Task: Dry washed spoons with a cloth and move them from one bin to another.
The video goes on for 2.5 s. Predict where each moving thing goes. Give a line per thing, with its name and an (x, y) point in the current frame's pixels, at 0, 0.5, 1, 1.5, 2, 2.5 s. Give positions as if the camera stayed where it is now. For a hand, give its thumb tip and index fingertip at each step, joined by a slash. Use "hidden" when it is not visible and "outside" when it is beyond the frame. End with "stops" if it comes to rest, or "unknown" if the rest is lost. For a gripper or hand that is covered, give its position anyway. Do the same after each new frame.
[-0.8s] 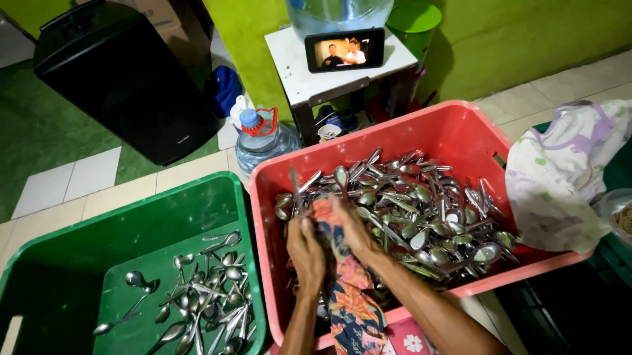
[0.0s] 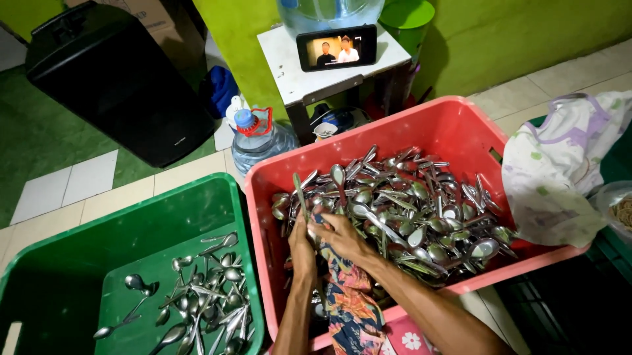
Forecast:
floral drying cloth: (348, 291) (346, 286) (348, 286) (352, 302) (349, 307) (347, 306)
small bunch of metal spoons: (303, 205) (280, 200) (332, 195) (311, 214) (285, 211) (293, 219)
left hand: (301, 220)/(306, 205) (288, 219)/(280, 204) (311, 218)/(318, 219) (300, 212)/(322, 217) (278, 216)/(295, 212) (290, 229)/(298, 215)
right hand: (309, 226)/(316, 237) (325, 207)/(320, 210) (331, 209)/(335, 210) (309, 231)/(322, 244) (305, 248)/(300, 233) (298, 249)/(303, 239)

